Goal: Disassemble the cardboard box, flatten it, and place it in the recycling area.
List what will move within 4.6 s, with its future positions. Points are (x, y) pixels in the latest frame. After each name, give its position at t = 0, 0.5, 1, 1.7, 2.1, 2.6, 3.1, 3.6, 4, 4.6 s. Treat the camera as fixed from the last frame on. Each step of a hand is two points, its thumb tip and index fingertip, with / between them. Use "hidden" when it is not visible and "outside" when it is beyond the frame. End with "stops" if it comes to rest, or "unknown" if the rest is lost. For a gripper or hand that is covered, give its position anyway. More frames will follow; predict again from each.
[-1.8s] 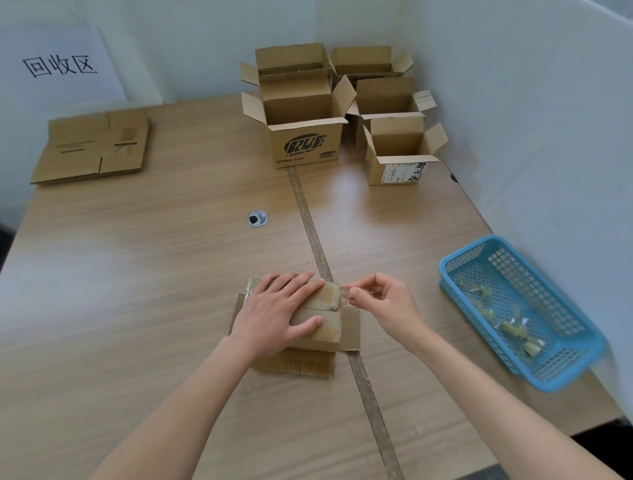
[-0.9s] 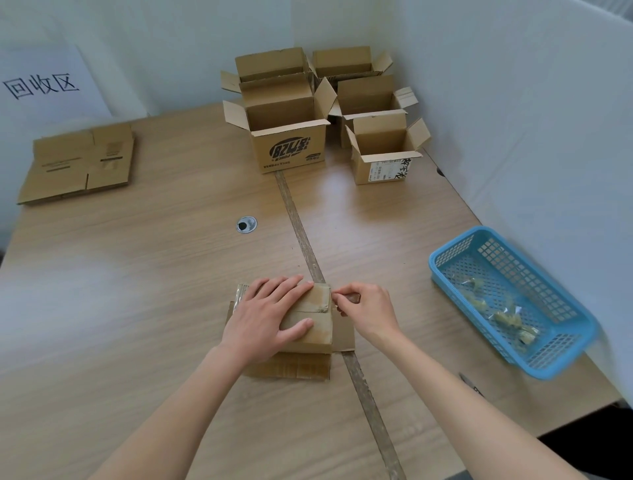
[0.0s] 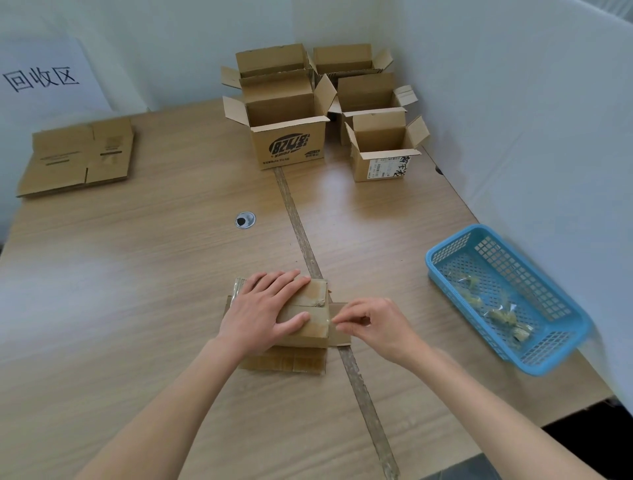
small taped cardboard box: (282, 319) (282, 319) (282, 319) (331, 321) stops
small clear tape scrap: (332, 320) (351, 324) (364, 323) (408, 329) (477, 288) (508, 292) (483, 306) (484, 302) (479, 302) (468, 316)
left hand: (305, 311)/(305, 275) (305, 311)/(306, 275) (305, 310)/(306, 275) (365, 312)/(354, 282) (397, 304)/(394, 283) (391, 295)/(377, 275) stops
right hand: (338, 326)/(331, 318) (343, 328)/(362, 328) (350, 335)/(370, 322) (404, 347)/(404, 298) (479, 301)/(482, 298) (516, 294)/(515, 290) (485, 318)/(486, 308) (477, 316)/(474, 293) (481, 305)/(476, 298) (468, 326)/(462, 322)

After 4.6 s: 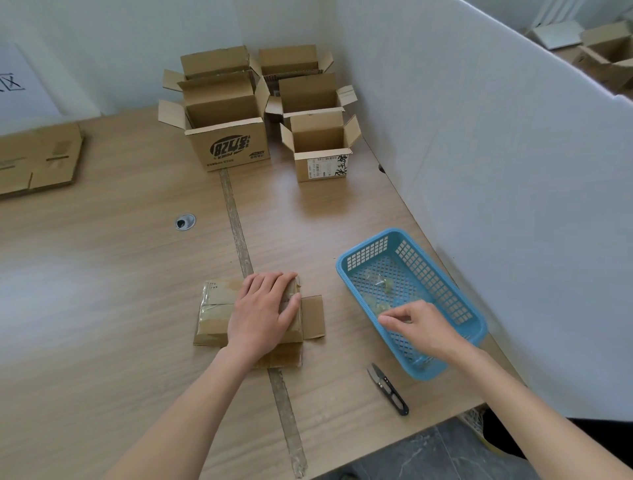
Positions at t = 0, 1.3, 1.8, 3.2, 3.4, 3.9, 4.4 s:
small clear tape scrap: (381, 311) (381, 312) (393, 314) (379, 310) stops
left hand: (295, 293)/(291, 275) (295, 293)/(291, 275) (295, 293)/(291, 275) (281, 356)/(272, 283) stops
right hand: (378, 321)/(377, 317) (380, 312)/(389, 313) (386, 329)/(387, 302) (292, 334)/(291, 290) (283, 347)/(288, 292) (294, 335)/(296, 294) (292, 335)/(294, 300)

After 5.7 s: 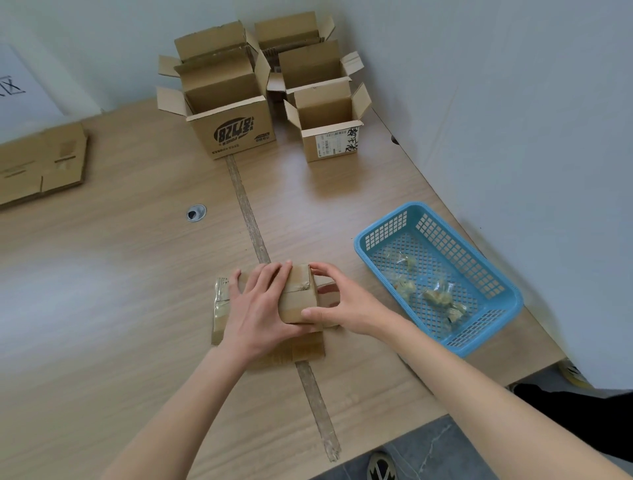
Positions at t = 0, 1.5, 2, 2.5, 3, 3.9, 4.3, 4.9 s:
small taped cardboard box: (267, 306) (265, 298) (259, 309) (259, 309) (255, 309) (254, 312) (252, 312) (262, 324)
short brownish tape strip: hidden hidden hidden hidden hidden (293, 308) (293, 308) (305, 298)
left hand: (317, 327)/(289, 263) (285, 281)/(266, 263) (278, 281)/(272, 278) (278, 282)/(270, 278) (278, 276)/(270, 273) (278, 276)/(269, 273) (278, 274)/(267, 271) (287, 284)/(275, 265)
right hand: (301, 313)/(308, 264) (298, 316)/(311, 297) (299, 294)/(296, 270) (301, 280)/(296, 277) (298, 341)/(290, 324) (311, 326)/(309, 331) (305, 333)/(305, 323) (312, 309)/(311, 303)

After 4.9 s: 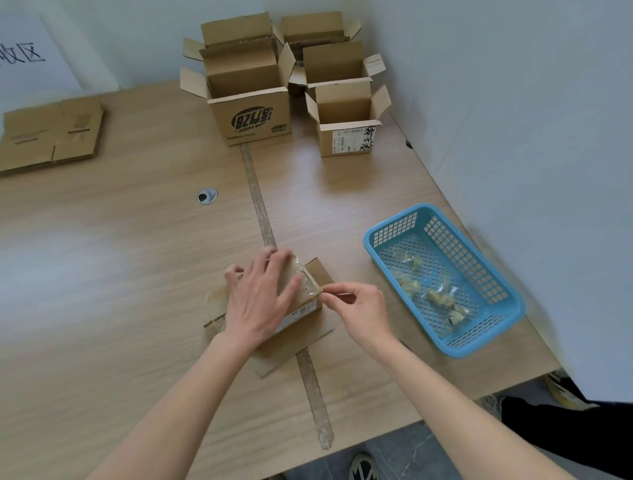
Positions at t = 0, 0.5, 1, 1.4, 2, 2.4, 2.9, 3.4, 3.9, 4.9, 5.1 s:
small taped cardboard box: (269, 307) (269, 303) (272, 303) (272, 302) (265, 305) (271, 293) (254, 298) (259, 298) (263, 299) stops
short brownish tape strip: (314, 286) (314, 287) (314, 289) (314, 259) (301, 266) (311, 283) (291, 310) (317, 296) (361, 282) (427, 294) (427, 294)
left hand: (297, 270)/(286, 252) (310, 303)/(296, 252) (311, 309)/(300, 256) (316, 314)/(292, 251) (301, 329)/(293, 266) (270, 330)/(283, 271) (284, 298)/(278, 268) (287, 297)/(282, 271) (290, 294)/(282, 270) (291, 291)/(283, 269) (294, 280)/(291, 264)
right hand: (318, 298)/(319, 291) (318, 292)/(319, 291) (319, 288)/(326, 294) (329, 270)/(328, 264) (306, 266)/(307, 266) (314, 286)/(315, 288) (291, 320)/(299, 302) (323, 289)/(324, 260) (368, 273)/(364, 267) (342, 310)/(339, 290) (285, 341)/(299, 284)

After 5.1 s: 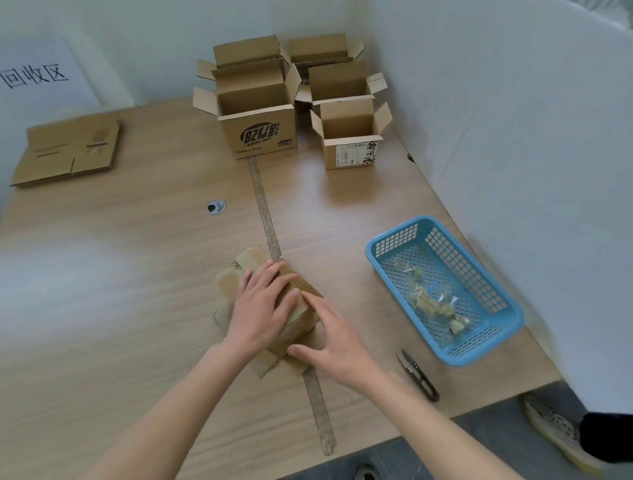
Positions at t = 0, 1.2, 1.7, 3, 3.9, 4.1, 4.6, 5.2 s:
small taped cardboard box: (269, 305) (265, 314) stops
left hand: (297, 288)/(294, 273) (270, 351)/(282, 285) (275, 350)/(280, 283) (275, 352)/(281, 282) (278, 356)/(280, 283) stops
right hand: (288, 347)/(302, 292) (294, 314)/(295, 290) (300, 329)/(302, 293) (318, 313)/(312, 330) (297, 328)/(301, 292) (300, 320)/(300, 287) (307, 322)/(308, 313) (307, 322)/(307, 328)

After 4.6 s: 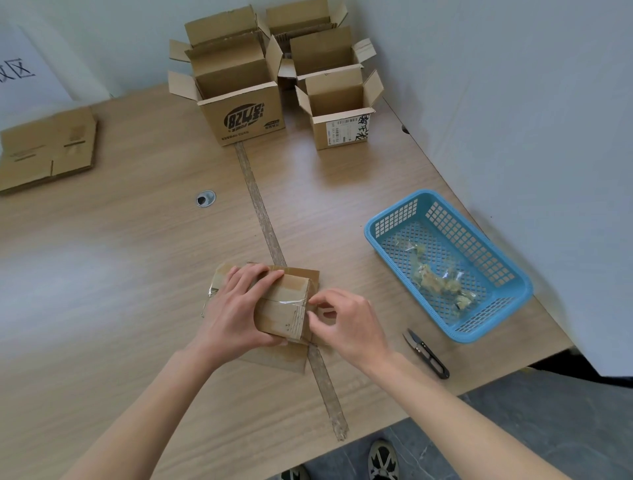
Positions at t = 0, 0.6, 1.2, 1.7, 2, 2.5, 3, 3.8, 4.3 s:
right hand: (310, 310)/(310, 301) (310, 311)/(310, 317) (309, 316)/(310, 307) (312, 312)/(314, 314) (310, 318)/(311, 313) (310, 309)/(314, 312) (315, 302)/(318, 306) (317, 304)/(317, 302) (319, 310)/(316, 290)

